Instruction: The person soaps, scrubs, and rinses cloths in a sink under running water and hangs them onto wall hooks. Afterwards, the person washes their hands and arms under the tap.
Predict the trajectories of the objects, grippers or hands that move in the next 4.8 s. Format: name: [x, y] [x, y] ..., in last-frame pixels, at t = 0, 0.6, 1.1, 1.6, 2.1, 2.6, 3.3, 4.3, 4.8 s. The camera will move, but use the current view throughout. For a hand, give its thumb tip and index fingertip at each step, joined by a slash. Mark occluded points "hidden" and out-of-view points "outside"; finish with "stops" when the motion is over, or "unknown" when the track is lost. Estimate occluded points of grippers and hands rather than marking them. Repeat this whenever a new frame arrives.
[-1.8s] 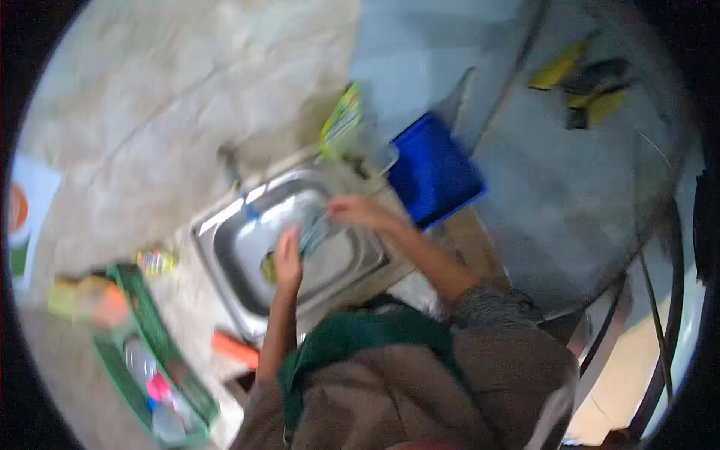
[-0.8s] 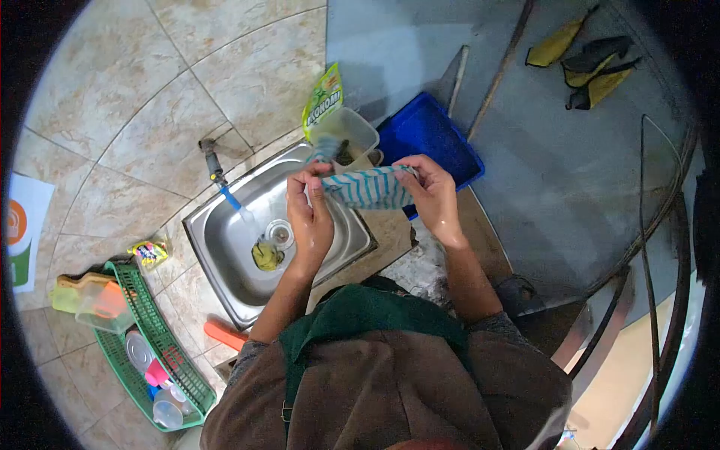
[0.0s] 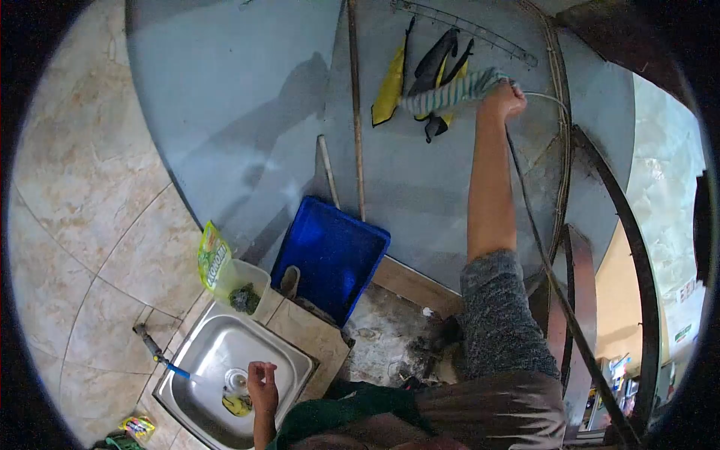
teal striped cloth: [456, 91] [505, 85] [505, 75] [519, 69] [515, 83] stops
yellow and gray cloth: [236, 404] [236, 404] [236, 404] [236, 404] [236, 404] [244, 396] [239, 392] [234, 385] [230, 397]
green dish soap pouch: [213, 255] [213, 255] [213, 255] [213, 255] [213, 255] [213, 255] [213, 255] [213, 255] [222, 273]
left hand: [268, 365]/[267, 369] [254, 373]/[252, 378] [261, 378]/[258, 381] [255, 390]/[253, 393] [246, 394]/[244, 397] [247, 394]/[237, 396] [217, 390]/[226, 385] [201, 393]/[211, 389] [218, 406]/[212, 406]
right hand: [504, 78]/[511, 84] [521, 51]/[529, 44] [512, 66]/[525, 71] [494, 70]/[524, 82] [440, 94]/[474, 83] [266, 386]/[263, 379] [205, 381]/[216, 378] [214, 375]/[220, 377] [182, 285]/[198, 283]

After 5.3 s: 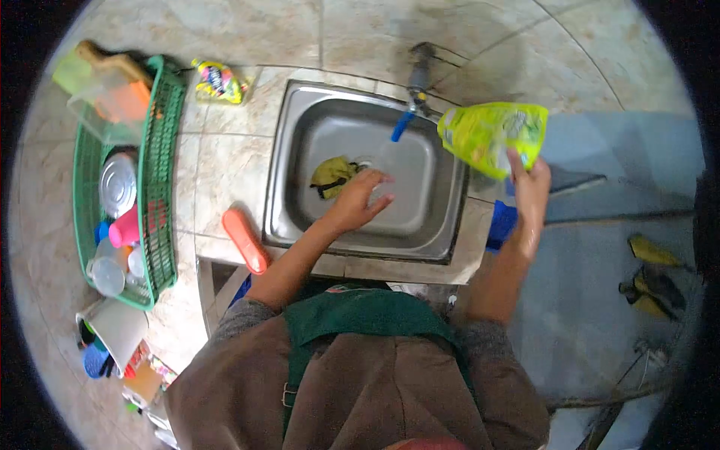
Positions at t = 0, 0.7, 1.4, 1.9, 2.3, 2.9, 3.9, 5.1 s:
yellow and gray cloth: [334, 175] [334, 175] [334, 175] [334, 175] [334, 175] [334, 175] [334, 175] [372, 154]
green dish soap pouch: [495, 136] [376, 235] [386, 197] [395, 200] [386, 198] [382, 199] [386, 198] [516, 136]
left hand: [390, 201]/[386, 180] [363, 240]/[367, 227] [391, 237]/[387, 206] [382, 209]/[378, 207] [363, 203]/[373, 208] [359, 202]/[373, 207] [371, 204]/[368, 200] [365, 143]/[374, 140]
right hand: [512, 151]/[508, 152] [411, 109]/[433, 117] [385, 203]/[389, 204] [386, 176]/[387, 172] [362, 171]/[360, 165] [352, 178]/[356, 169] [381, 180]/[385, 178] [463, 139]/[461, 131]

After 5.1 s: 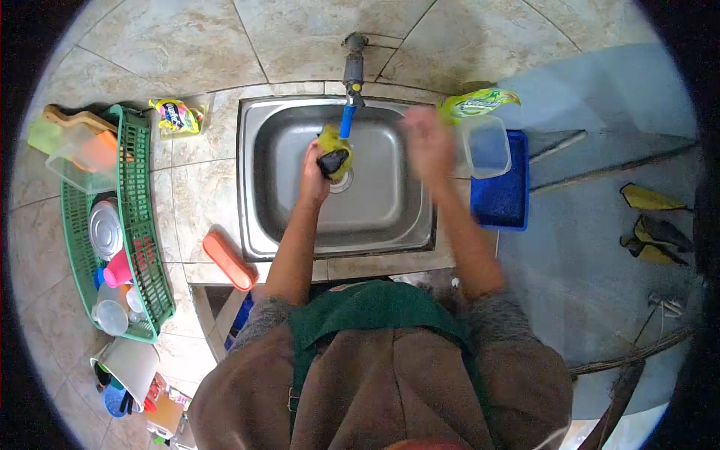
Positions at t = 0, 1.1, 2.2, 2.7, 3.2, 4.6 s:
yellow and gray cloth: [333, 154] [340, 164] [312, 161] [329, 172] [325, 147] [335, 175]
left hand: [319, 145]/[329, 141] [328, 162]/[324, 170] [324, 153]/[331, 156] [322, 150]/[334, 154] [316, 139]/[328, 135] [333, 144]/[332, 154]
right hand: [412, 120]/[409, 113] [344, 138]/[348, 152] [323, 152]/[329, 170] [330, 148]/[338, 149] [328, 146]/[337, 141] [360, 107]/[366, 90]

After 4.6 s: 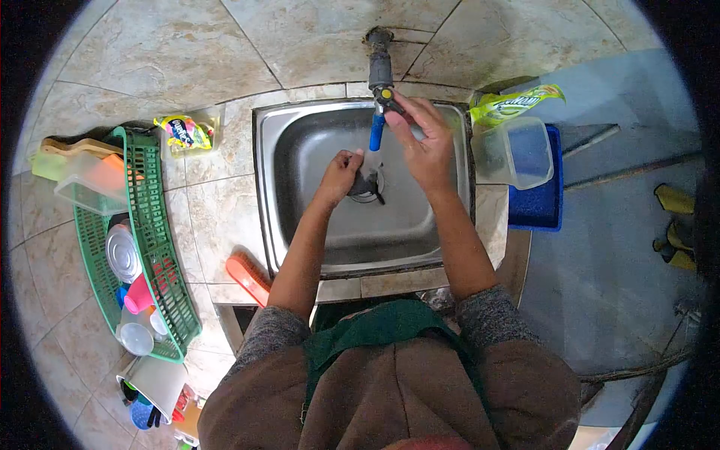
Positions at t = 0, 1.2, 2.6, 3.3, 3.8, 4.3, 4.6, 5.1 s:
yellow and gray cloth: [364, 186] [357, 168] [356, 184] [367, 194] [364, 183] [359, 182] [364, 190] [357, 180]
left hand: [360, 154]/[360, 164] [357, 168]/[371, 169] [351, 168]/[364, 169] [362, 182]/[352, 166] [355, 161]/[369, 162] [356, 167]/[366, 169] [365, 170]/[364, 167] [353, 175]/[364, 173]
right hand: [391, 116]/[397, 95] [354, 172]/[357, 167] [355, 163]/[361, 164] [362, 149]/[369, 151] [357, 149]/[363, 159] [359, 158]/[364, 164] [365, 160]/[374, 164] [351, 169]/[358, 165]

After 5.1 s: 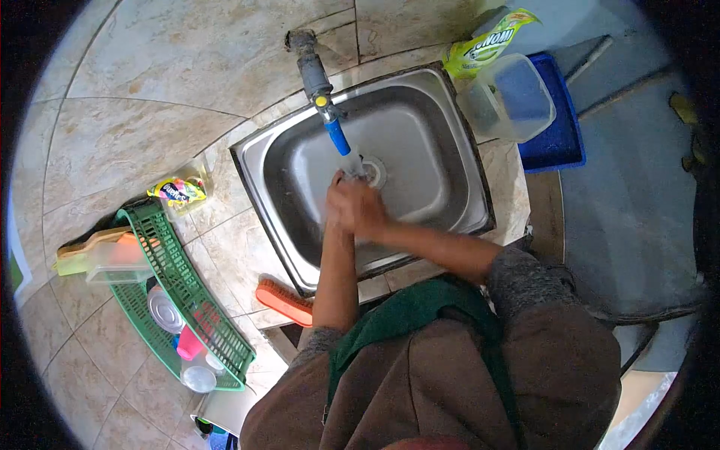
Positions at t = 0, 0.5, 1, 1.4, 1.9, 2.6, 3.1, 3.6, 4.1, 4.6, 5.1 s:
yellow and gray cloth: [350, 180] [346, 176] [358, 192] [352, 187] [358, 191] [346, 185] [357, 185] [335, 180] [361, 196] [361, 200] [354, 192]
left hand: [345, 176]/[356, 170] [339, 173]/[355, 168] [342, 178]/[339, 174] [351, 174]/[360, 174] [341, 164]/[356, 162] [338, 172]/[353, 169] [335, 168]/[345, 163] [329, 166]/[336, 172] [350, 166]/[358, 164] [341, 161]/[353, 161] [348, 184]/[349, 169]
right hand: [339, 172]/[346, 165] [334, 170]/[345, 178] [360, 184]/[349, 171] [340, 179]/[352, 177] [340, 165]/[351, 170] [348, 157]/[361, 157] [360, 155]/[366, 150] [343, 177]/[347, 167] [339, 172]/[349, 175] [341, 164]/[350, 168] [350, 174]/[343, 160]

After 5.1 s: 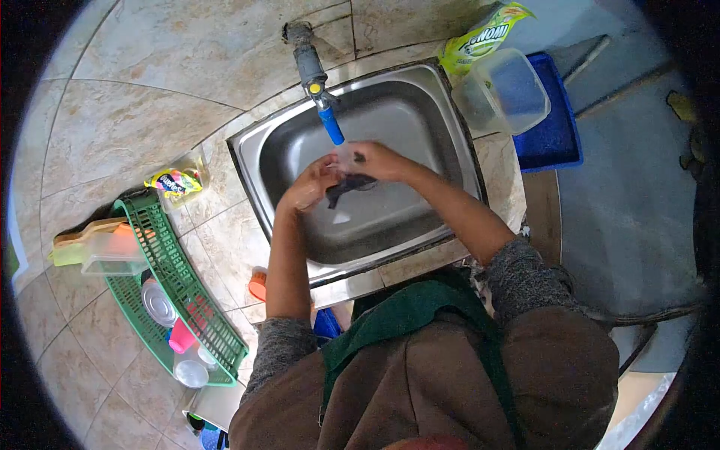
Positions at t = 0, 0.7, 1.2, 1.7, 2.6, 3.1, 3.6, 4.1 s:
yellow and gray cloth: [349, 184] [360, 190] [351, 179] [343, 170] [332, 164] [353, 185] [336, 171] [350, 176]
left hand: [342, 175]/[344, 161] [342, 159]/[355, 158] [362, 159]/[318, 153] [323, 141]/[311, 147] [314, 149]/[329, 153] [342, 160]/[357, 164] [327, 166]/[333, 167] [330, 156]/[348, 151]
right hand: [344, 166]/[338, 153] [337, 161]/[346, 157] [310, 140]/[317, 138] [319, 140]/[318, 139] [334, 163]/[342, 151] [351, 157]/[358, 144] [353, 144]/[360, 146] [336, 150]/[348, 148]

